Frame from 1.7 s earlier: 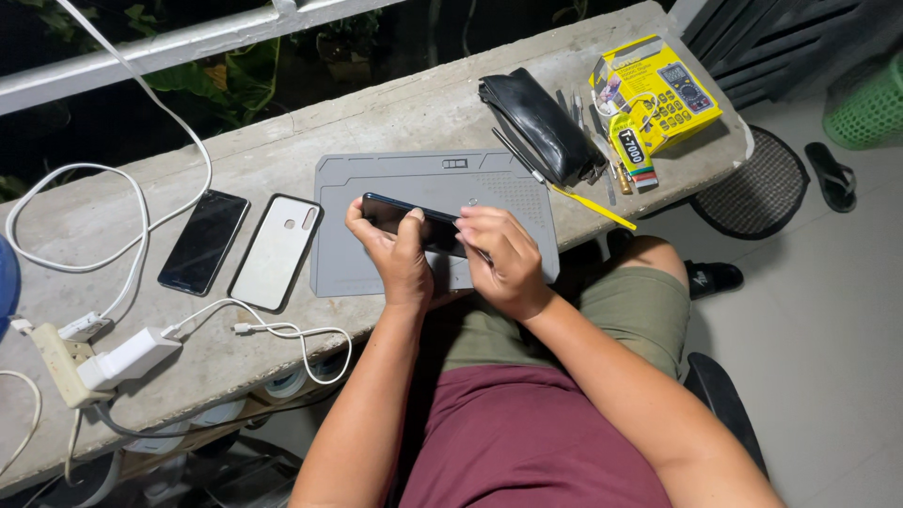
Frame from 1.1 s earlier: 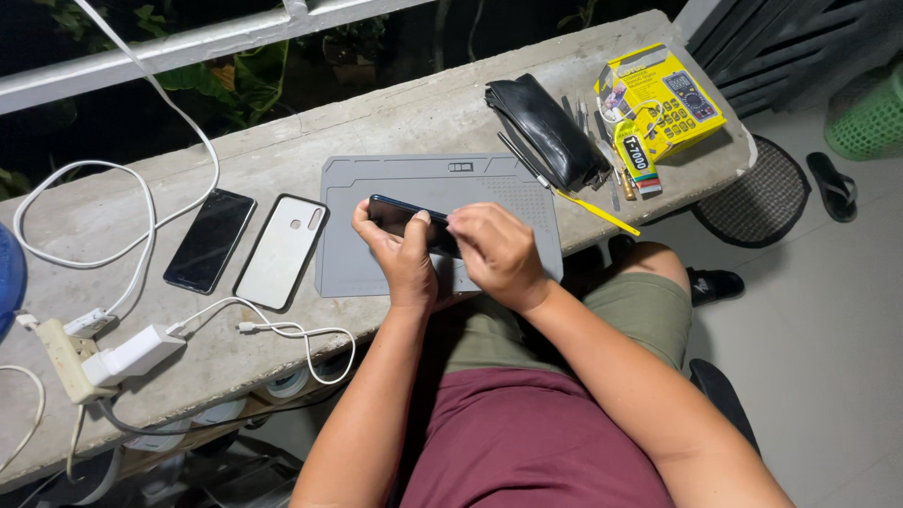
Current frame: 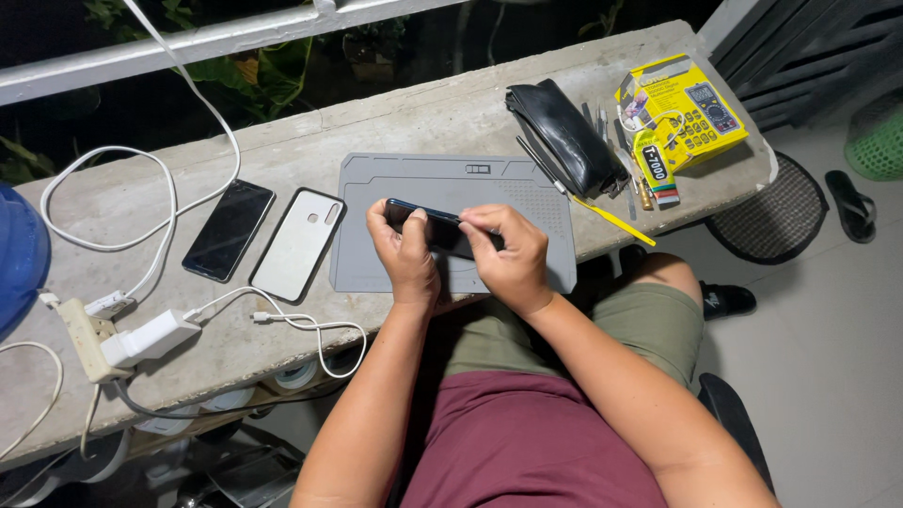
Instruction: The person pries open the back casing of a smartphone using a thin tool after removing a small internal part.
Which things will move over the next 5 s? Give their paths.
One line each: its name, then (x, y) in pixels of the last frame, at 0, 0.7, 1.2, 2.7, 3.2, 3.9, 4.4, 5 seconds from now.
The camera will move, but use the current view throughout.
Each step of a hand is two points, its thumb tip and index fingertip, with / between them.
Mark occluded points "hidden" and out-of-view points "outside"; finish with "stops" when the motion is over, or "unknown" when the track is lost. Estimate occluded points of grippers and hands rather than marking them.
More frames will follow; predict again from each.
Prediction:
dark blue smartphone: (440, 230) (430, 226) (424, 225) (422, 226) (418, 226) (419, 224) (417, 227) (411, 229)
thin metal pry tool: (480, 236) (460, 241) (451, 244) (447, 237) (442, 240) (440, 236) (435, 236) (429, 236)
left hand: (424, 214)/(403, 208) (425, 216)/(402, 206) (414, 214)/(402, 206) (413, 214)/(408, 210) (403, 211)/(406, 213) (410, 213)/(409, 212) (404, 211)/(406, 211) (399, 213)/(407, 212)
right hand: (462, 222)/(465, 228) (445, 226)/(448, 234) (434, 228)/(432, 233) (431, 219)/(434, 224) (426, 225)/(432, 234) (425, 216)/(435, 231) (419, 216)/(427, 231) (412, 218)/(420, 232)

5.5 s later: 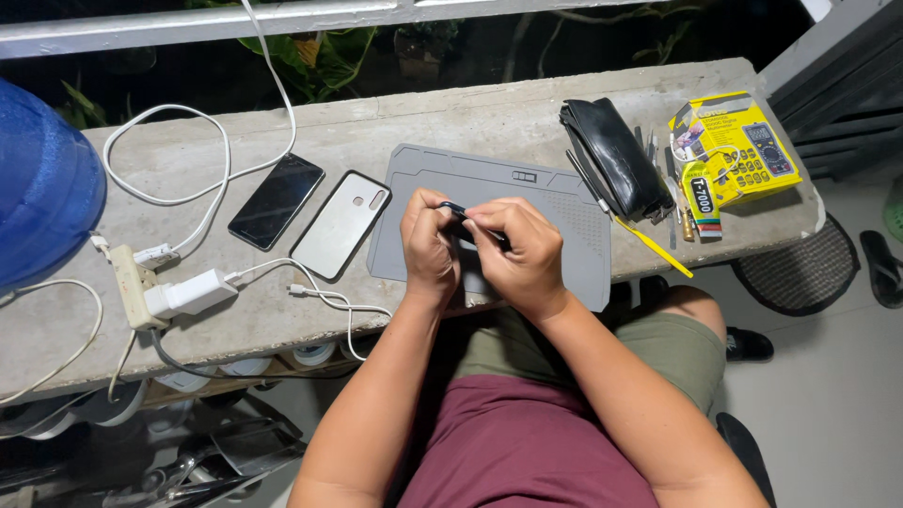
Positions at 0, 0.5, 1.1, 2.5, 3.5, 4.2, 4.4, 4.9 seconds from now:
dark blue smartphone: (463, 226) (498, 240) (513, 238) (544, 232) (558, 232) stops
thin metal pry tool: (488, 233) (527, 282) (541, 271) (588, 259) (602, 262) (592, 262) (593, 260) (577, 277)
left hand: (443, 209)/(445, 211) (497, 236)/(499, 227) (510, 237)/(515, 231) (525, 228)/(513, 211) (535, 224)/(533, 219) stops
right hand: (469, 216)/(477, 229) (506, 258)/(512, 269) (535, 243)/(541, 260) (566, 232)/(573, 247) (583, 233)/(589, 247) (570, 234)/(576, 245) (572, 231)/(582, 243) (560, 253)/(563, 259)

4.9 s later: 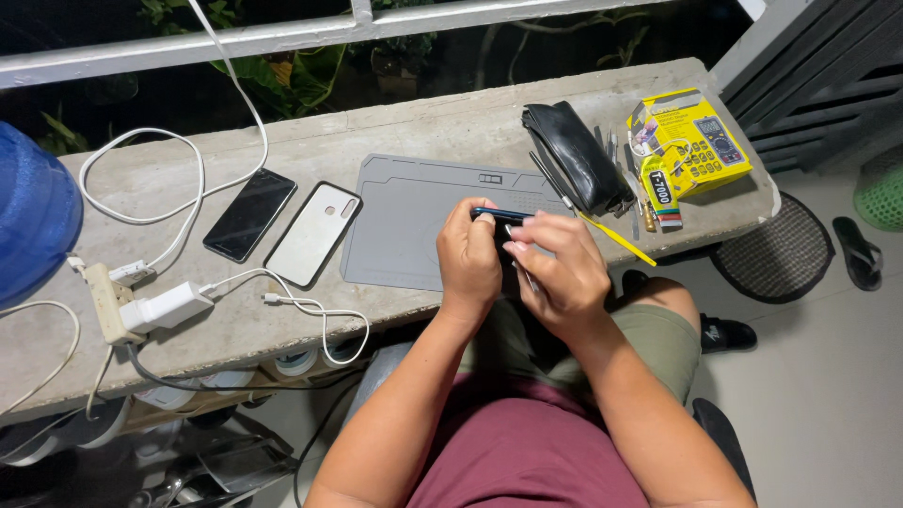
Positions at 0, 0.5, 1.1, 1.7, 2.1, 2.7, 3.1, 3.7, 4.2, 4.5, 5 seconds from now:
dark blue smartphone: (504, 227) (501, 228) (492, 234) (482, 236) (487, 241) (491, 254) (481, 235) (466, 234) (461, 230) stops
thin metal pry tool: (523, 265) (515, 251) (513, 256) (510, 258) (525, 244) (523, 257) (527, 241) (511, 223) stops
left hand: (484, 218)/(495, 214) (484, 221)/(497, 216) (474, 222)/(496, 216) (470, 227)/(502, 214) (469, 234)/(498, 209) (517, 281)/(471, 229) (506, 253)/(461, 201) (504, 257)/(443, 199) (494, 254)/(449, 200) (492, 252)/(446, 198) (480, 244)/(457, 208)
right hand: (506, 244)/(509, 249) (504, 235)/(501, 239) (505, 243)/(495, 245) (497, 237)/(498, 250) (500, 223)/(508, 238) (499, 242)/(506, 251) (498, 235)/(503, 236) (500, 223)/(502, 219) (502, 220)/(503, 217) stops

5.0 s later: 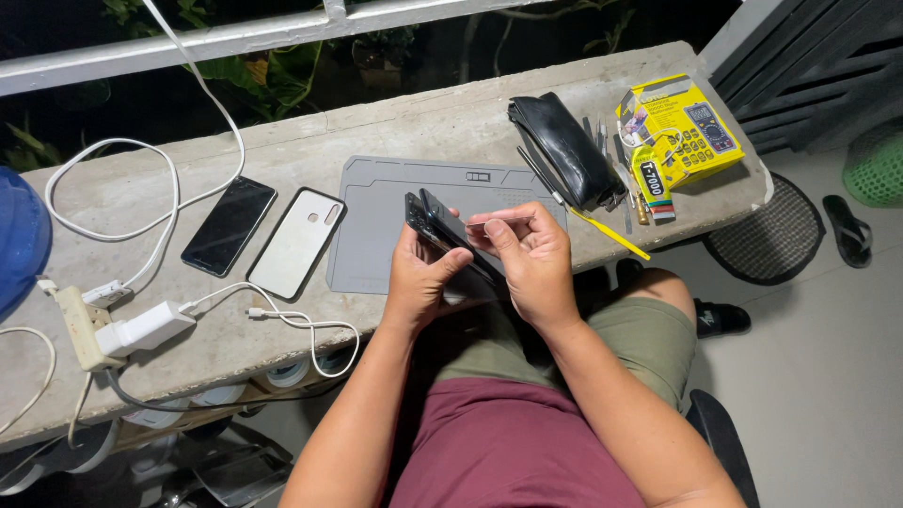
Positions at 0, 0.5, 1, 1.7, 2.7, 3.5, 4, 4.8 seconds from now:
thin metal pry tool: (498, 223) (493, 221) (502, 216) (543, 172) (535, 171) stops
left hand: (470, 250)/(444, 211) (477, 258)/(449, 211) (461, 246)/(440, 209) (429, 236)/(426, 203) (432, 229)/(427, 209) (413, 221)/(423, 194) stops
right hand: (491, 221)/(493, 217) (485, 216)/(488, 214) (494, 214)/(495, 210) (564, 203)/(558, 188) (453, 283)/(458, 233) (452, 270)/(462, 229) (475, 247)/(471, 224) (504, 236)/(485, 229)

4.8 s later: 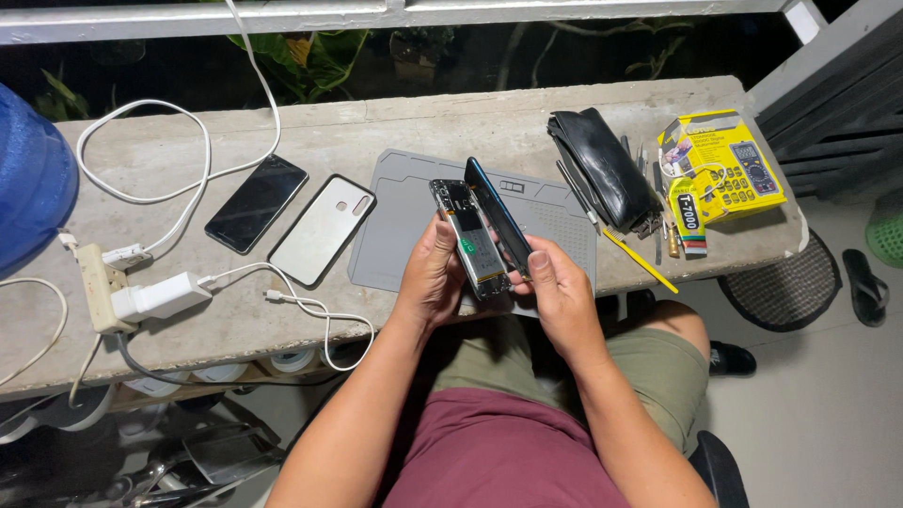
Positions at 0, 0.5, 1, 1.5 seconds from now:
left hand: (448, 220)/(462, 198) (430, 219)/(471, 209) (427, 221)/(462, 211) (478, 229)/(475, 212)
right hand: (543, 254)/(521, 243) (531, 258)/(516, 246) (483, 280)/(503, 243) (479, 302)/(505, 255)

